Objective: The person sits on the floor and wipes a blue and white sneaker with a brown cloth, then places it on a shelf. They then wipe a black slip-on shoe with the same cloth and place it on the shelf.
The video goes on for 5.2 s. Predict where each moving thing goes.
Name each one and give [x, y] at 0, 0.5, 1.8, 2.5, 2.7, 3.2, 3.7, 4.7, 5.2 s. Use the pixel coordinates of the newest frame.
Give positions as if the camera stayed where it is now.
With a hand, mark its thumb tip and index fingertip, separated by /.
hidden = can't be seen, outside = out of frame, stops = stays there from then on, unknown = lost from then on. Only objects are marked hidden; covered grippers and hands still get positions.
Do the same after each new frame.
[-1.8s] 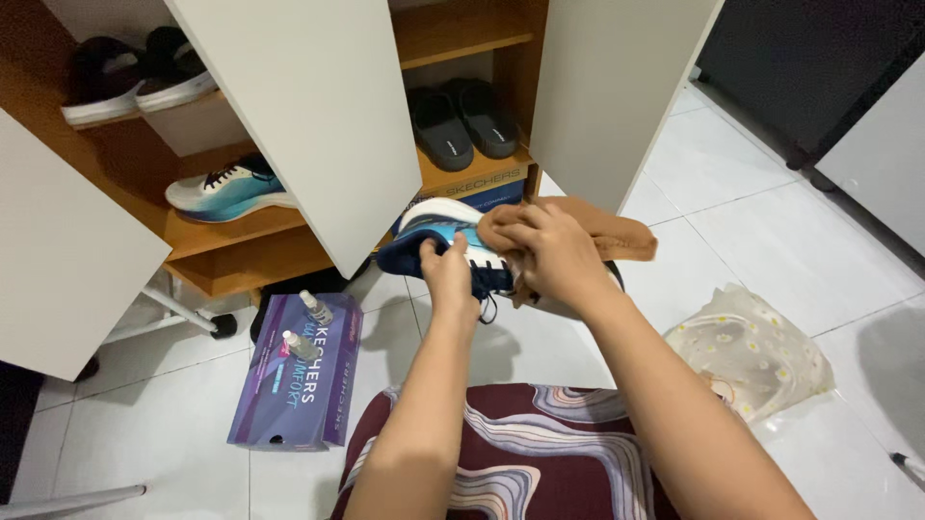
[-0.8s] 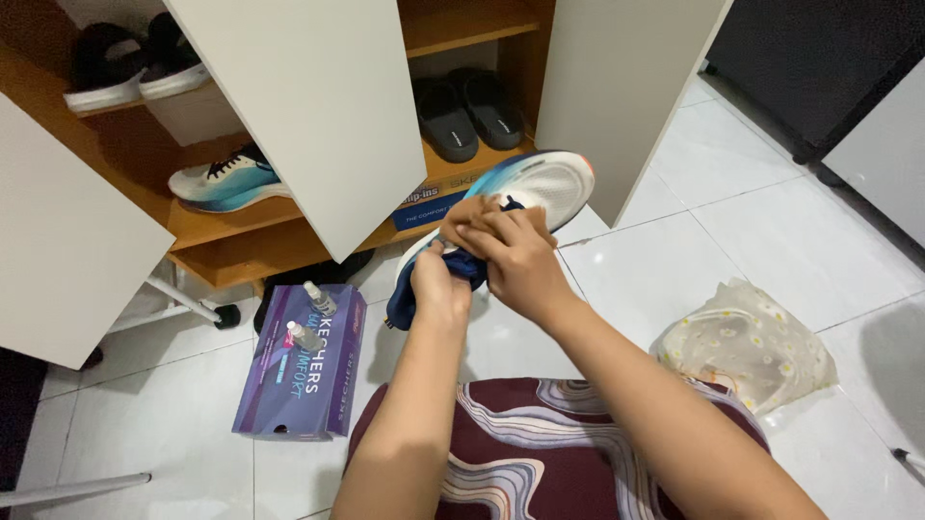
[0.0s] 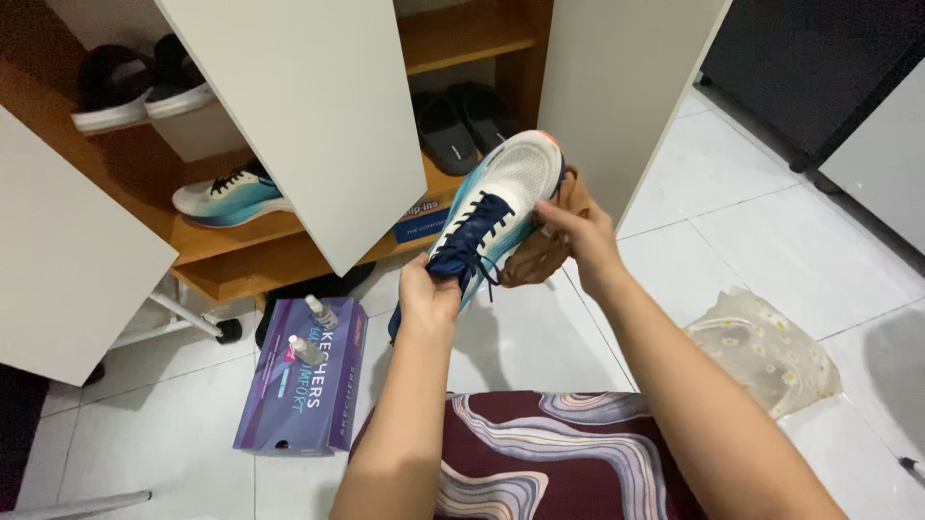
blue and white sneaker: [484, 220] [501, 220] [491, 259] [483, 250] [487, 246] [471, 220] [479, 235] [447, 201] [469, 198]
brown cloth: [542, 246] [559, 251] [544, 230] [506, 203] [521, 205] [472, 243] [502, 223] [436, 255] [487, 278]
left hand: [422, 253]/[434, 241] [479, 235]/[466, 247] [473, 215]/[461, 254] [449, 213]/[457, 240] [464, 217]/[458, 231] [427, 226]/[441, 232] [448, 220]/[460, 222] [405, 218]/[423, 220] [427, 209]/[437, 217]
right hand: [545, 207]/[550, 187] [556, 190]/[567, 192] [566, 181]/[562, 179] [519, 238]/[500, 203] [523, 212]/[515, 191] [482, 269]/[461, 248] [515, 220]/[500, 195] [450, 268]/[436, 250] [482, 246]/[465, 224]

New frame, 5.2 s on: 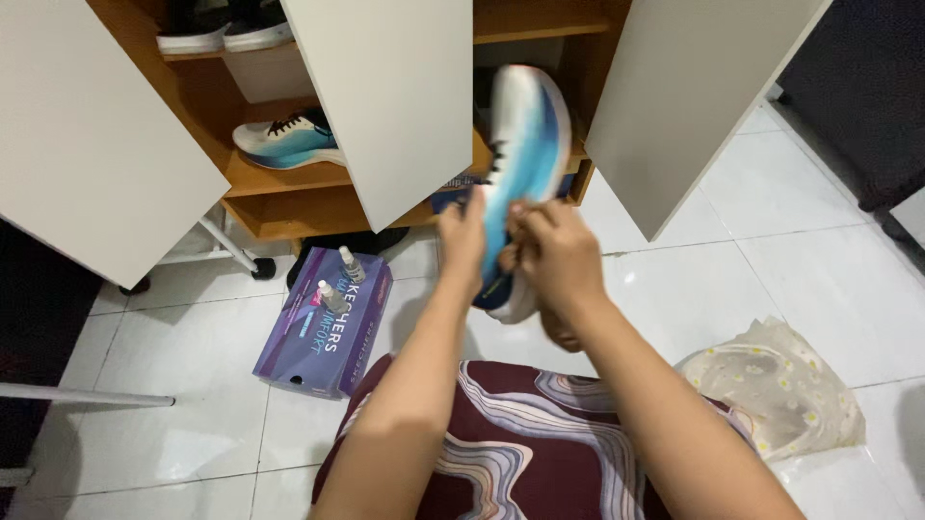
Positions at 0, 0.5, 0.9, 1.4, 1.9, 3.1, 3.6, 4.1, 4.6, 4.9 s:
blue and white sneaker: [520, 185] [512, 168] [396, 212] [223, 248] [267, 266] [281, 222] [261, 183] [254, 155] [269, 129] [273, 133]
brown cloth: [526, 267] [521, 294] [578, 291] [456, 307] [387, 263] [358, 273] [359, 221] [344, 201] [347, 196] [360, 201]
white cabinet door: [390, 94] [390, 94] [390, 94] [390, 94] [397, 22] [497, 177] stops
left hand: [476, 189]/[484, 199] [468, 173]/[482, 185] [369, 189]/[369, 187] [223, 242]/[224, 247] [279, 250]/[266, 246] [289, 194]/[300, 206] [281, 158]/[292, 176] [268, 198]/[272, 203] [293, 194]/[269, 169] [288, 191]/[272, 165]
right hand: [527, 234]/[514, 209] [526, 288]/[519, 278] [563, 266]/[546, 237] [390, 259]/[377, 206] [345, 220]/[334, 196] [336, 253]/[322, 201] [335, 215]/[350, 169] [323, 176]/[342, 151] [332, 164]/[328, 149] [336, 159]/[332, 149]

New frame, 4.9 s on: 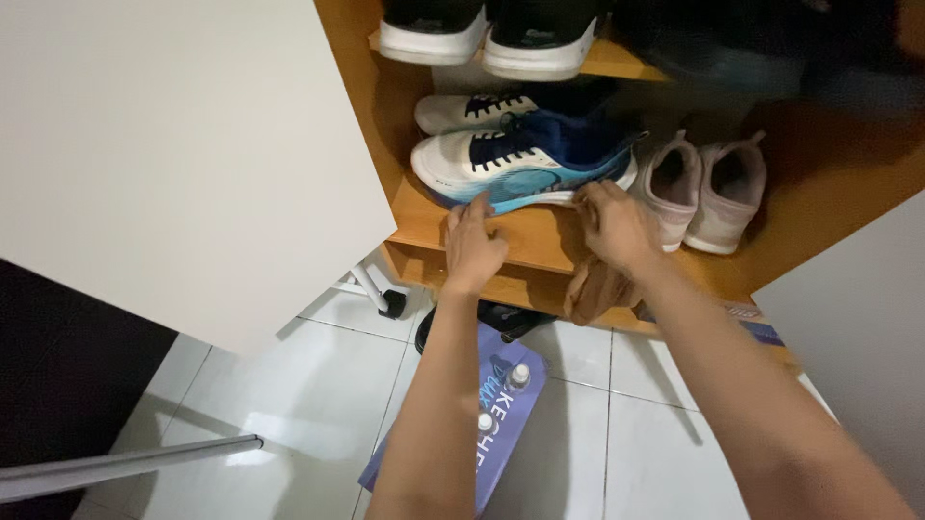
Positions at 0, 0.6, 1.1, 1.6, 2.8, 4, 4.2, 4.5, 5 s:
brown cloth: [597, 285] [597, 262] [593, 263] [501, 262] [533, 442] outside outside outside outside
small labeled spray bottle: [517, 377] [517, 377] [517, 377] [517, 377] [489, 394] outside outside outside outside
small clear spray bottle: [486, 422] [486, 422] [486, 422] [486, 422] [473, 428] outside outside outside outside
left hand: [497, 233]/[487, 191] [487, 227]/[477, 172] [469, 266]/[471, 230] [408, 436]/[377, 403] [493, 426]/[478, 378] outside outside outside outside
right hand: [583, 214]/[580, 196] [593, 200]/[638, 164] [593, 219]/[629, 199] [519, 282]/[508, 258] [491, 414]/[487, 380] outside outside outside [375, 478]/[376, 452]

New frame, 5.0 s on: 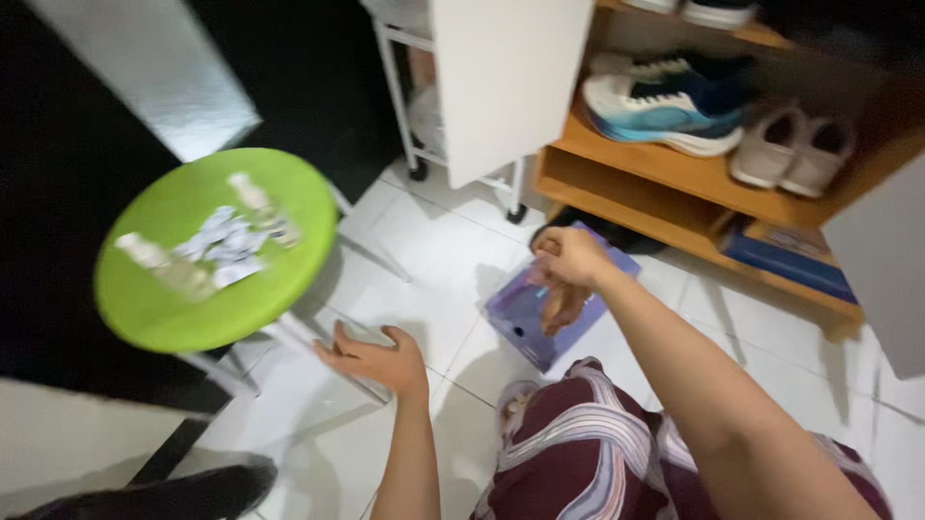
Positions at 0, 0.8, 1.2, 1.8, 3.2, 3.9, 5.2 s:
brown cloth: [561, 296] [645, 301] [657, 334] [658, 347] [630, 270] [707, 303] [714, 370]
purple Skechers shoebox: [549, 300] [570, 297] [566, 304] [582, 300] [613, 301] stops
left hand: [384, 328]/[335, 327] [533, 351]/[507, 344] [513, 328]/[491, 333] [538, 327]/[513, 322] [553, 327]/[536, 298] [547, 331]/[537, 306] [543, 331]/[531, 312]
right hand: [539, 256]/[539, 248] [641, 271]/[661, 264] [643, 295]/[655, 305] [662, 303]/[669, 317] [646, 260]/[646, 250] [685, 307]/[681, 315] [728, 346]/[728, 362]

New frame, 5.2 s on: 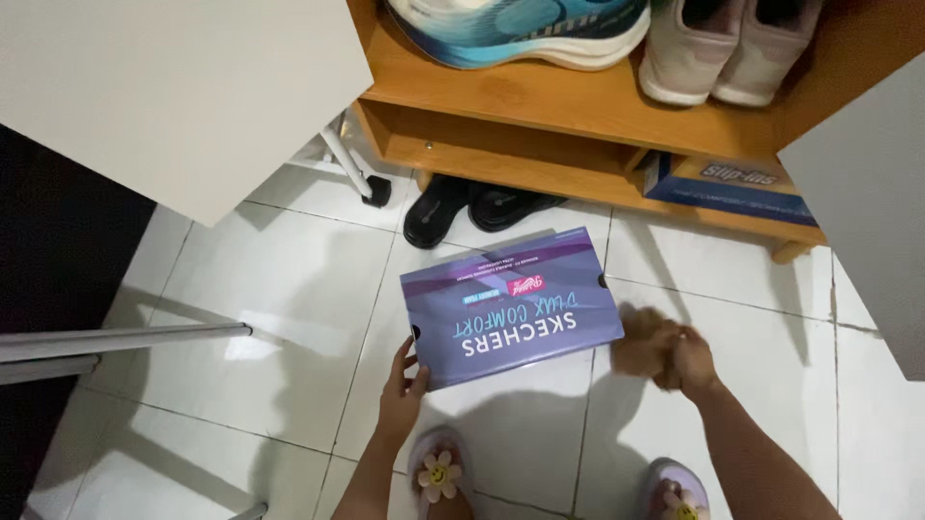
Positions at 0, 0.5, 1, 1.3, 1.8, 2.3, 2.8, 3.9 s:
brown cloth: [646, 347] [618, 355] [642, 307] [615, 262] [539, 205] [504, 232] [478, 276] [565, 298]
purple Skechers shoebox: [512, 306] [516, 298] [519, 225] [520, 174] [502, 145] stops
black slip-on sandal: [435, 212] [435, 212] [435, 212] [435, 212] [435, 212] [435, 212] [435, 214] [404, 301]
black slip-on sandal: [510, 207] [510, 207] [510, 207] [510, 207] [510, 207] [499, 194] [499, 221] [474, 317]
left hand: [426, 367]/[409, 340] [448, 360]/[421, 348] [423, 298]/[400, 269] [424, 204]/[393, 198] [437, 194]/[427, 146] [411, 277]/[417, 235] [418, 290]/[423, 244] [463, 293]/[475, 270]
right hand: [657, 318]/[661, 328] [620, 312]/[618, 311] [646, 259]/[623, 275] [638, 214]/[623, 224] [539, 193]/[542, 174] [516, 262]/[508, 209] [501, 297]/[483, 247] [579, 326]/[571, 296]

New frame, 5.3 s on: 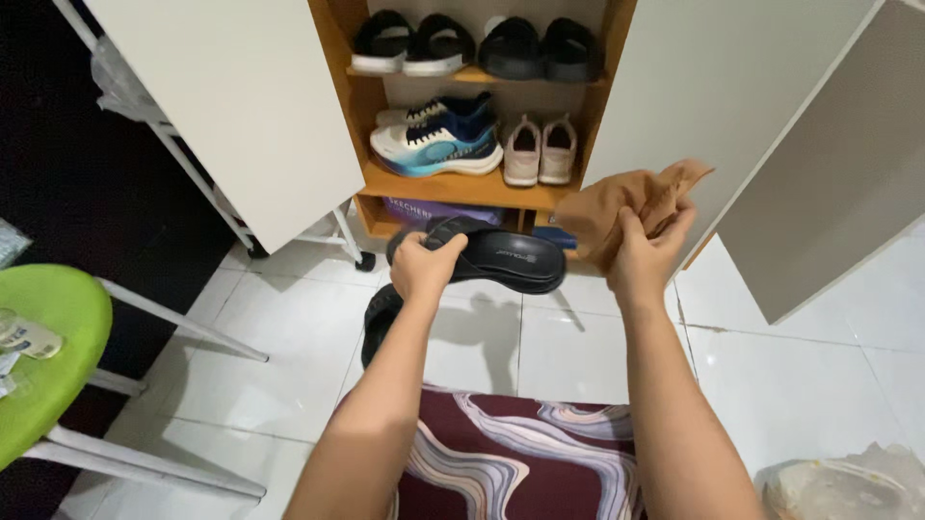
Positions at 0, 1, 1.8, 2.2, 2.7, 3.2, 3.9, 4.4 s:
brown cloth: [624, 207] [514, 239] [504, 256] [502, 260] [505, 237] [500, 244] [504, 249] [512, 247]
black slip-on sandal: [480, 256] [471, 231] [480, 260] [490, 262] [472, 250] [477, 244] [476, 240] [496, 251]
left hand: [462, 241]/[434, 247] [480, 232]/[448, 228] [467, 236]/[460, 244] [471, 246]/[463, 256] [443, 238]/[440, 235] [449, 236]/[440, 247] [458, 234]/[450, 244] [459, 240]/[462, 251]
right hand: [628, 211]/[665, 191] [555, 276]/[507, 249] [534, 276]/[514, 274] [505, 309]/[492, 284] [516, 267]/[520, 251] [531, 266]/[497, 255] [520, 262]/[509, 250] [505, 289]/[503, 281]

